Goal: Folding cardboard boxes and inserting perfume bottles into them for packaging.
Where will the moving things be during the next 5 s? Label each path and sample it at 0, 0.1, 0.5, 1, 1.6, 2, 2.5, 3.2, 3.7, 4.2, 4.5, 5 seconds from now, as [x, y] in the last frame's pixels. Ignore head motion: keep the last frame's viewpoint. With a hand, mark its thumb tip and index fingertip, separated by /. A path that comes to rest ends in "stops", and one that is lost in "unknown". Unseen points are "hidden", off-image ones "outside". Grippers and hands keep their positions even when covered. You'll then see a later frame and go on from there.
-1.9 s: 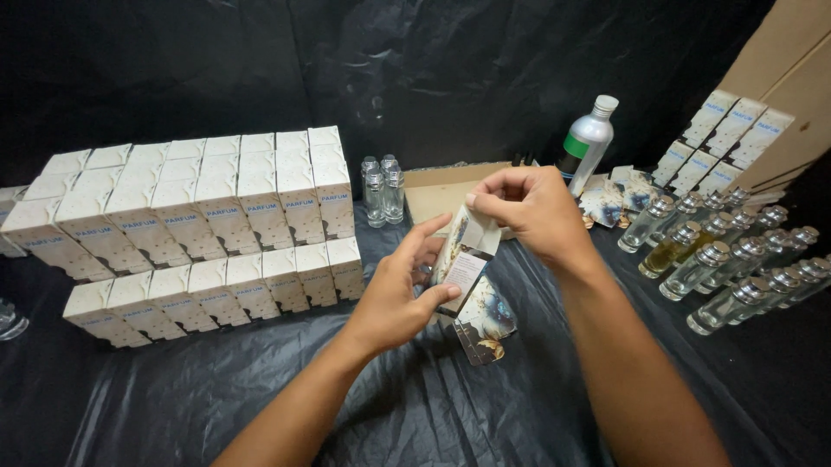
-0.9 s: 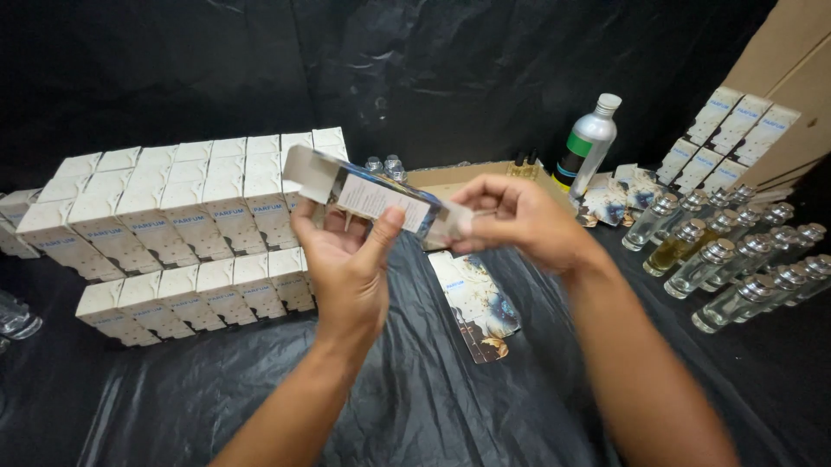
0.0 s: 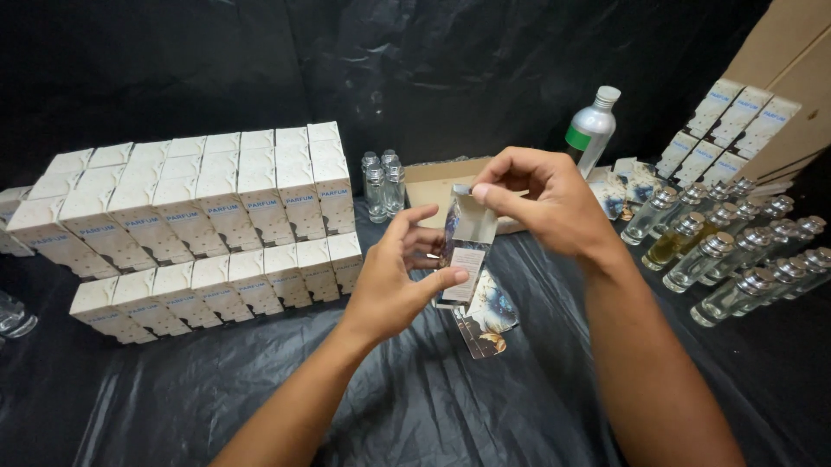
printed perfume carton: [465, 259] [467, 260] [464, 259] [464, 260] [458, 254] [454, 258] [456, 264] [445, 256] [446, 258] [433, 221] [448, 245] [422, 261]
left hand: [467, 278]/[434, 209] [471, 283]/[440, 211] [468, 279]/[450, 222] [468, 276]/[449, 213] [462, 270]/[444, 199] [461, 268]/[457, 212] [461, 274]/[462, 219] [452, 263]/[434, 200] [453, 261]/[446, 204] [429, 235]/[372, 192] [455, 275]/[432, 233] [425, 284]/[415, 231]
right hand: [474, 192]/[477, 187] [474, 189]/[478, 181] [476, 196]/[466, 180] [477, 198]/[462, 180] [492, 177]/[482, 157] [475, 200]/[463, 180] [475, 221]/[475, 155] [466, 214]/[463, 205] [464, 223]/[460, 212] [473, 220]/[470, 176] [451, 241]/[450, 172] [515, 190]/[507, 170]

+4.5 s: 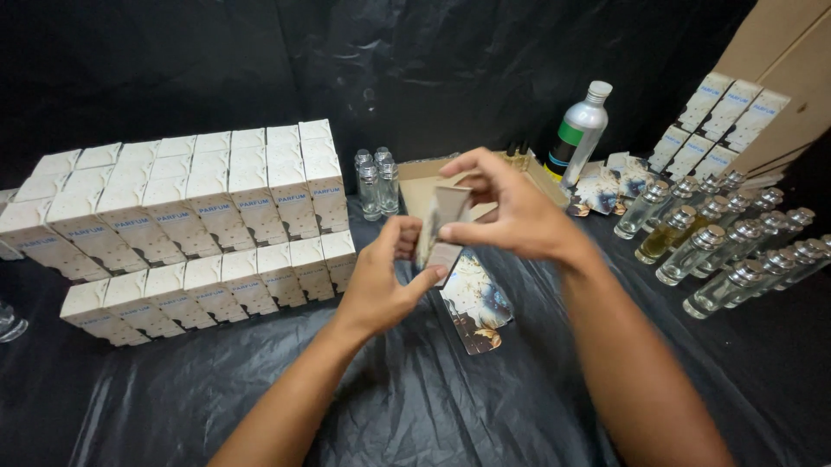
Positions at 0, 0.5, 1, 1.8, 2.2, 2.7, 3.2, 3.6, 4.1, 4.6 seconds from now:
printed perfume carton: [441, 240] [415, 257] [422, 259] [411, 255] stops
small black-capped perfume bottle: [510, 157] [508, 161] [508, 163] [427, 207] [403, 240] hidden hidden hidden hidden hidden
left hand: [448, 270]/[425, 229] [419, 280]/[408, 227] [427, 282]/[405, 224] [422, 277]/[400, 213] [416, 273]/[390, 214] [417, 277]/[393, 227] [419, 278]/[409, 241] [417, 276]/[413, 239] [417, 275]/[391, 237] [420, 276]/[403, 241]
right hand: [444, 236]/[443, 167] [508, 185]/[500, 164] [513, 159]/[502, 145] [453, 180]/[437, 179] [412, 239]/[392, 216] [415, 251]/[399, 225] [416, 242]/[418, 218] [417, 230]/[413, 198] [413, 252]/[414, 238] [416, 248]/[416, 242]

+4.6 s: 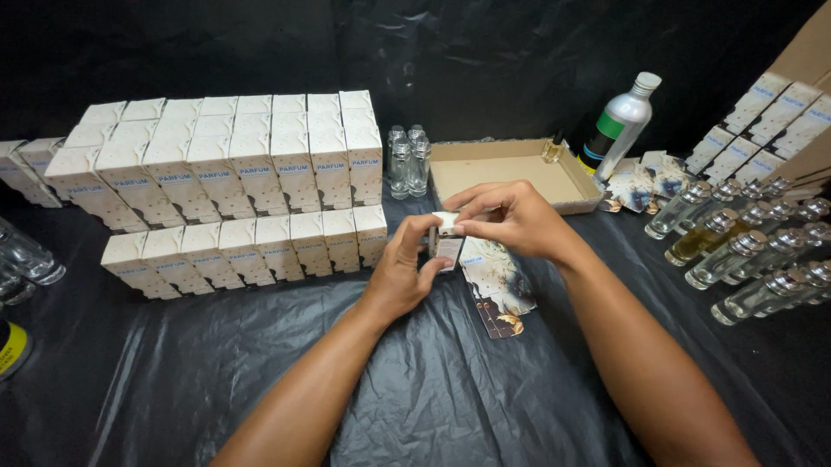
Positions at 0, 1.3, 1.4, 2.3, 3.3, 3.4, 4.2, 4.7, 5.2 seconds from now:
printed perfume carton: [445, 243] [205, 206] [205, 203] [211, 202] [215, 195] stops
printed perfume carton: [496, 284] [496, 284] [496, 284] [496, 284] [496, 284] [496, 284] [510, 259] [444, 186] [443, 213]
left hand: [451, 260]/[438, 223] [241, 225]/[181, 210] [241, 221]/[186, 209] [270, 213]/[178, 152] [294, 243]/[264, 233] [381, 274]/[376, 278] [472, 268]/[466, 256] [477, 199]/[445, 171] [427, 192]/[487, 194]
right hand: [454, 231]/[454, 225] [447, 182]/[464, 130] [468, 172]/[490, 121] [485, 163]/[500, 118] [641, 68]/[688, 48] [676, 58]/[696, 56] [530, 263]/[540, 256] [463, 261]/[464, 215] [456, 229]/[460, 145]

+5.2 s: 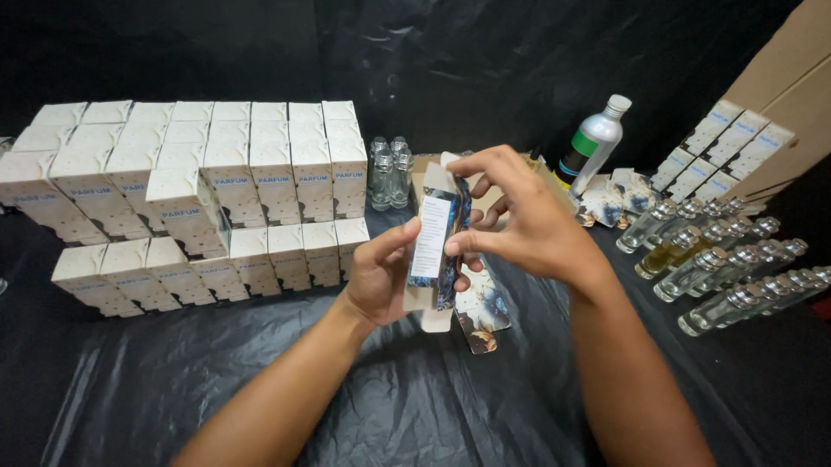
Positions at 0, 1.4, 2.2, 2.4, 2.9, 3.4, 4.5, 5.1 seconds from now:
printed perfume carton: [438, 241] [445, 205] [470, 224] [480, 237] [481, 243] [483, 247] [452, 183] [485, 238]
left hand: [417, 214]/[476, 217] [462, 219]/[450, 180] [483, 256]/[456, 165] [484, 272]/[470, 184] [488, 280]/[477, 192] [486, 283]/[477, 195] [428, 185]/[346, 168] [477, 263]/[465, 209]
right hand: [445, 251]/[450, 167] [454, 254]/[471, 133] [523, 162]/[520, 122] [505, 167]/[500, 156] [484, 187]/[487, 170] [497, 197]/[492, 177] [511, 173]/[512, 142] [498, 169]/[492, 166]

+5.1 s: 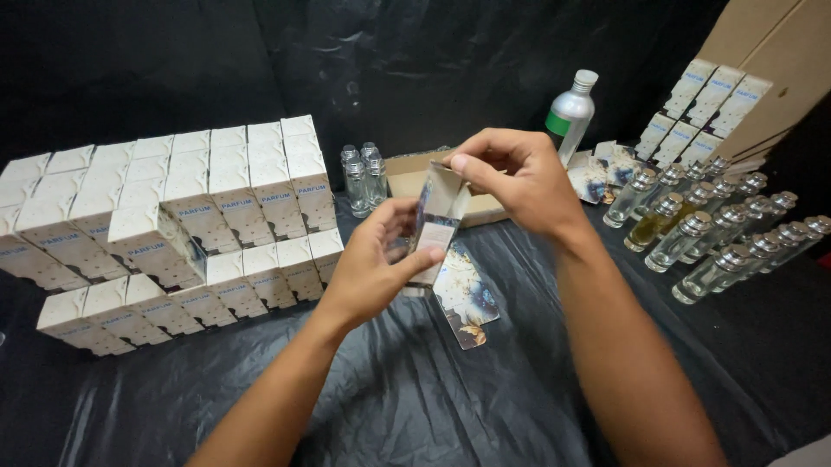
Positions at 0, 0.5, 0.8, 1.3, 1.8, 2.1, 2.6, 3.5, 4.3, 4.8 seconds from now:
printed perfume carton: [435, 233] [435, 241] [434, 244] [431, 245] [431, 247] [436, 249] [428, 248] [422, 248] [423, 248] [415, 251]
left hand: [444, 258]/[429, 206] [447, 261]/[425, 211] [446, 262]/[426, 212] [440, 264]/[424, 213] [442, 265]/[426, 213] [444, 273]/[421, 200] [442, 262]/[428, 198] [438, 264]/[422, 201] [442, 264]/[420, 188] [434, 250]/[419, 209]
right hand: [451, 162]/[445, 160] [438, 176]/[431, 157] [443, 181]/[433, 161] [445, 183]/[431, 163] [441, 195]/[430, 165] [447, 178]/[439, 162] [444, 192]/[442, 151] [447, 187]/[433, 169] [437, 206]/[435, 196] [439, 228]/[428, 211]

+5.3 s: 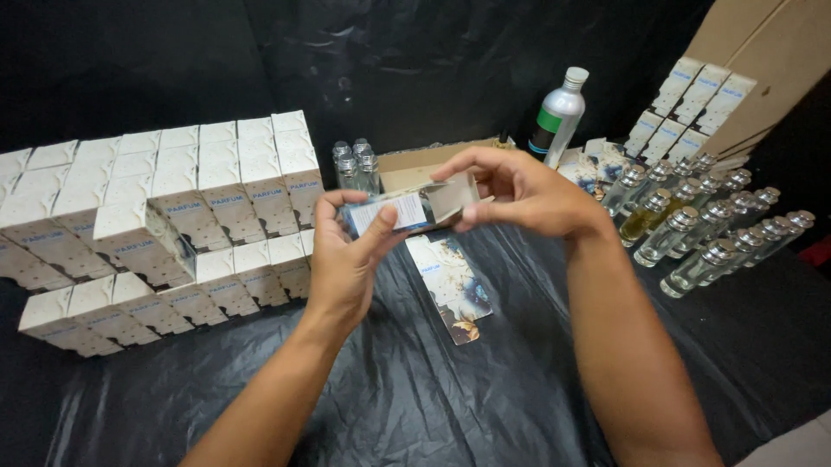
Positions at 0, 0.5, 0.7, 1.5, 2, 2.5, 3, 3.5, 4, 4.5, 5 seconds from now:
printed perfume carton: [405, 210] [409, 245] [406, 250] [407, 247] [402, 246] stops
small black-capped perfume bottle: [503, 141] [503, 141] [503, 141] [501, 152] [423, 172] [398, 231] hidden hidden hidden hidden hidden
left hand: [395, 205]/[361, 196] [418, 269]/[406, 208] [415, 274]/[405, 220] [417, 269]/[387, 227] [416, 268]/[380, 225] [413, 269]/[384, 225] [414, 266]/[384, 222] [412, 266]/[407, 226] [409, 265]/[397, 232] [411, 264]/[400, 232] [413, 264]/[387, 230]
right hand: [457, 218]/[433, 176] [423, 223]/[392, 188] [429, 223]/[396, 170] [503, 152]/[500, 144] [443, 165]/[434, 141] [408, 234]/[396, 227] [403, 241]/[401, 242] [413, 218]/[402, 206] [414, 228]/[405, 212] [410, 223]/[405, 204] [409, 244]/[409, 232]

